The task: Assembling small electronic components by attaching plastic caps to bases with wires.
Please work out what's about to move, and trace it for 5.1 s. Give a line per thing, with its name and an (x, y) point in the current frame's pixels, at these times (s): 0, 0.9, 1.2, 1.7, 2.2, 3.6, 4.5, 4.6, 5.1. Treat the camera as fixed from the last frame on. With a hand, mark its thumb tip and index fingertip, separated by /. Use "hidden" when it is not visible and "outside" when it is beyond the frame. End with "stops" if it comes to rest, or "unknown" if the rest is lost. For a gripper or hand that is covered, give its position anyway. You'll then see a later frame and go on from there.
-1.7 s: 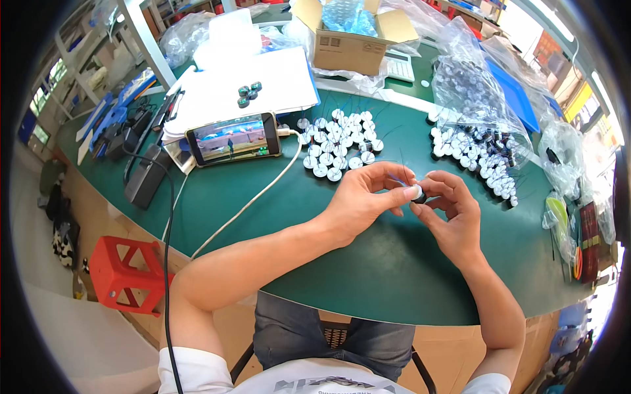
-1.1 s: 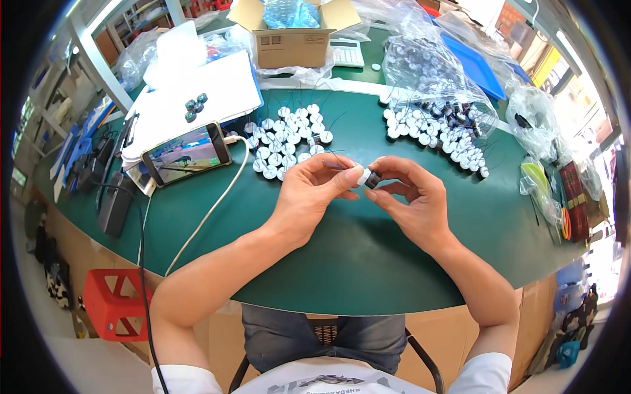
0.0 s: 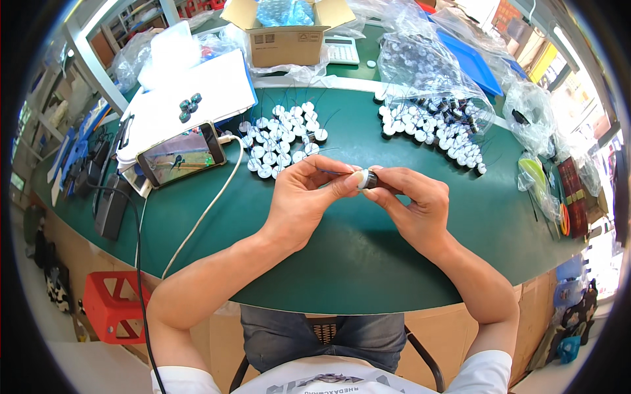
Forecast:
black and white wired component: (367, 179) (358, 183) (335, 170) (330, 164) stops
left hand: (353, 179)/(349, 170) (361, 186)/(356, 150) (337, 177)/(342, 138) (376, 223)/(386, 215) (375, 221)/(383, 211) (373, 218)/(379, 207) (378, 210)/(380, 188) (377, 201)/(376, 186) (374, 199)/(374, 178)
right hand: (369, 191)/(373, 168) (356, 196)/(366, 146) (369, 185)/(371, 156) (371, 97)/(362, 82) (373, 130)/(383, 122) (392, 196)/(409, 145) (377, 205)/(407, 156) (378, 202)/(407, 149) (386, 195)/(382, 181)

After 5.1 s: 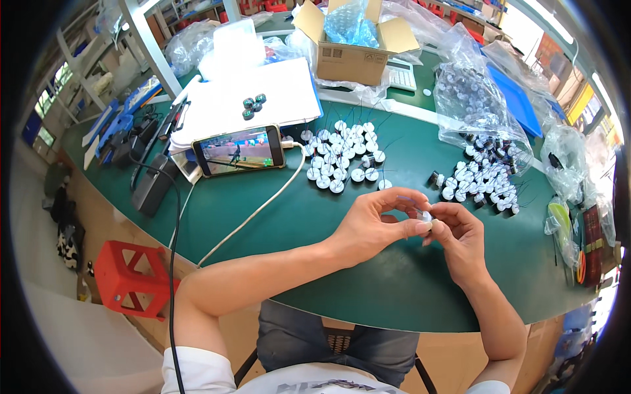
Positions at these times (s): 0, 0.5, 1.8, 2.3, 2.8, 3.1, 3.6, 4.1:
left hand: (422, 225)/(425, 205) (422, 215)/(415, 193) (416, 212)/(419, 192) (414, 213)/(411, 188) (413, 218)/(411, 190) (414, 221)/(416, 202) (414, 223)/(417, 205) (414, 218)/(412, 184)
right hand: (432, 222)/(429, 208) (426, 229)/(427, 211) (423, 231)/(429, 207) (425, 230)/(436, 207) (424, 231)/(433, 212) (425, 232)/(434, 215) (421, 235)/(429, 216) (423, 228)/(436, 209)

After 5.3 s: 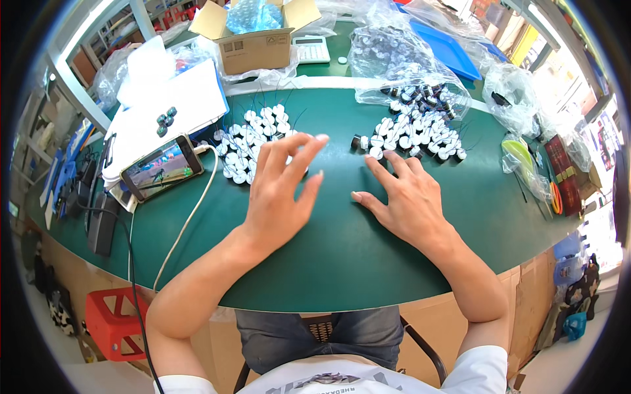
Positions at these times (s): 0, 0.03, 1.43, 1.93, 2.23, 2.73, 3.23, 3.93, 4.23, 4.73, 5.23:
black and white wired component: (376, 153) (376, 153) (362, 201) (360, 189) (357, 192) (354, 189) (350, 184) (350, 189) (353, 192) (349, 183) hidden
left hand: (312, 179)/(322, 142) (319, 182)/(328, 147) (351, 197)/(351, 170) (345, 188)/(342, 166) (346, 187)/(342, 166) (343, 187)/(336, 161) (332, 184)/(328, 156) (333, 191)/(329, 170) (337, 195)/(332, 174) (330, 181)/(329, 159) (337, 192)/(334, 179)
right hand: (362, 193)/(374, 160) (362, 193)/(374, 159) (351, 214)/(370, 179) (354, 207)/(362, 181) (350, 209)/(359, 178) (350, 203)/(353, 181) (351, 200)/(356, 168) (355, 200)/(356, 175) (354, 203)/(357, 179) (352, 194)/(349, 180) (357, 179)/(360, 168)

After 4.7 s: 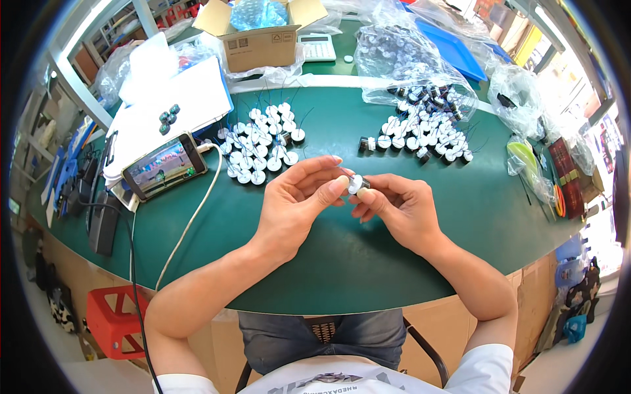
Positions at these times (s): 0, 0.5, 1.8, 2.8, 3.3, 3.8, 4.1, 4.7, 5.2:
black and white wired component: (357, 184) hidden (304, 150) stops
black and white wired component: (367, 144) (367, 144) (359, 193) (359, 191) (354, 196) (366, 202) (365, 204) (357, 195) (350, 183)
left hand: (339, 182)/(337, 160) (344, 193)/(341, 179) (358, 203)/(361, 162) (339, 178)/(350, 164) (339, 175)/(355, 162) (337, 167)/(357, 170) (342, 177)/(364, 198) (344, 197)/(354, 181) (337, 188)/(343, 169)
right hand: (360, 195)/(357, 181) (365, 180)/(367, 169) (359, 200)/(348, 181) (355, 198)/(355, 179) (356, 200)/(351, 185) (362, 204)/(359, 195) (364, 203)/(360, 198) (357, 203)/(372, 188) (352, 194)/(365, 170)

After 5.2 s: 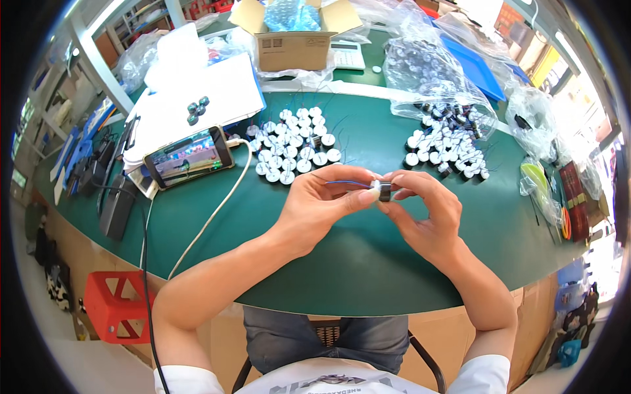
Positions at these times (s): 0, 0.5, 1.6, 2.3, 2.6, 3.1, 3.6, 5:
black and white wired component: (381, 191) (382, 195) (382, 193) (380, 191) (378, 184) (360, 199) (352, 159) (352, 159)
black and white wired component: (411, 160) (411, 160) (411, 160) (411, 160) (411, 160) (411, 160) hidden (391, 207)
left hand: (368, 194)/(374, 177) (367, 192)/(368, 176) (363, 194)/(362, 176) (363, 198)/(362, 171) (367, 199)/(368, 159) (354, 207)/(374, 182) (383, 248)/(401, 236) (381, 199)/(395, 188)
right hand: (379, 201)/(395, 180) (380, 207)/(390, 183) (382, 205)/(394, 184) (379, 203)/(387, 181) (379, 196)/(381, 174) (402, 173)/(414, 157) (401, 173)/(406, 150) (404, 203)/(373, 184)

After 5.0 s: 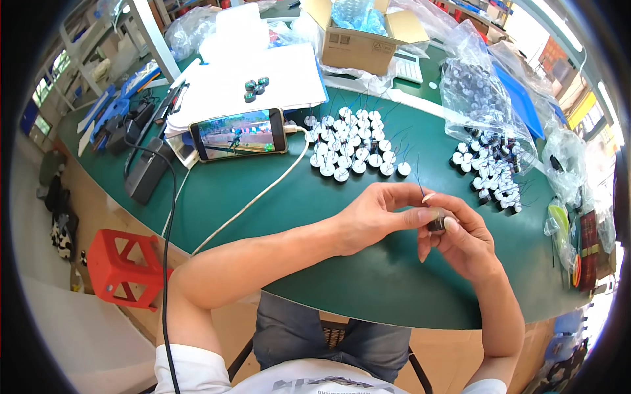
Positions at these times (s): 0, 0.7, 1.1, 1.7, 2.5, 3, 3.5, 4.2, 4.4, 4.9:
black and white wired component: (436, 223) (434, 210) (437, 208) (428, 205) (430, 207) stops
left hand: (431, 214)/(442, 206) (423, 209)/(425, 203) (421, 210)/(426, 196) (416, 200)/(419, 192) (415, 200)/(417, 190) (417, 203)/(417, 190) (415, 207)/(416, 193) (414, 208)/(419, 191) (413, 206)/(417, 174) (412, 212)/(416, 179)
right hand: (450, 221)/(425, 198) (422, 227)/(428, 192) (426, 218)/(436, 197) (423, 217)/(435, 196) (426, 220)/(439, 198) (424, 221)/(439, 196) (422, 223)/(439, 205) stops

